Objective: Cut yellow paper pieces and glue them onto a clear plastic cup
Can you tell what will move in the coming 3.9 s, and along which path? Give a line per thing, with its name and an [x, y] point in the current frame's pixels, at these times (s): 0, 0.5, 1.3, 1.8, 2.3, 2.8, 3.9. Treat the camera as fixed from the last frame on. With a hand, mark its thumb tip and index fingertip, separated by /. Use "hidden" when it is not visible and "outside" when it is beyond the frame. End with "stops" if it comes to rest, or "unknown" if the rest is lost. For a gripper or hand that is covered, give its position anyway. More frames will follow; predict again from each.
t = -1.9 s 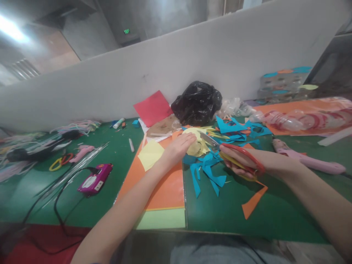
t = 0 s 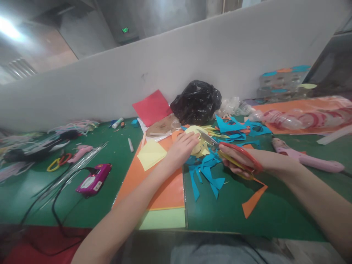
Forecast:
left hand: [191, 145]/[200, 142] [193, 143]/[201, 134] [199, 148]/[202, 137] [201, 149]/[200, 143] [201, 149]/[201, 148] [201, 150]/[200, 149] [201, 145]/[204, 134]
right hand: [221, 164]/[227, 166] [219, 155]/[226, 168] [217, 144]/[226, 167] [217, 152]/[227, 167] [218, 155]/[227, 168] [215, 150]/[227, 167] [214, 154]/[222, 168]

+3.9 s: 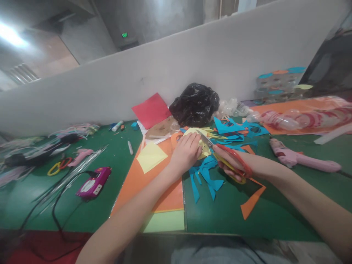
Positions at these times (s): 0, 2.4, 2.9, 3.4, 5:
red and yellow handled scissors: [222, 154] [230, 153] stops
left hand: [200, 147]/[202, 136] [188, 147]/[198, 141] [186, 146]/[197, 141] [195, 146]/[201, 140] [192, 147]/[200, 142]
right hand: [212, 156]/[220, 170] [225, 162]/[235, 169] [225, 166]/[231, 167] [218, 166]/[230, 170] [216, 153]/[228, 168]

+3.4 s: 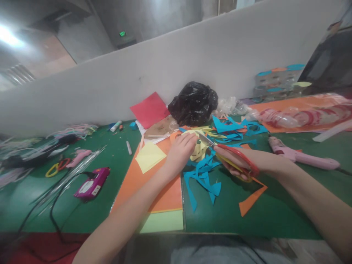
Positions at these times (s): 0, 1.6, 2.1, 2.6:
right hand: [217, 165]/[229, 169] [215, 153]/[227, 167] [225, 171]/[235, 166] unknown

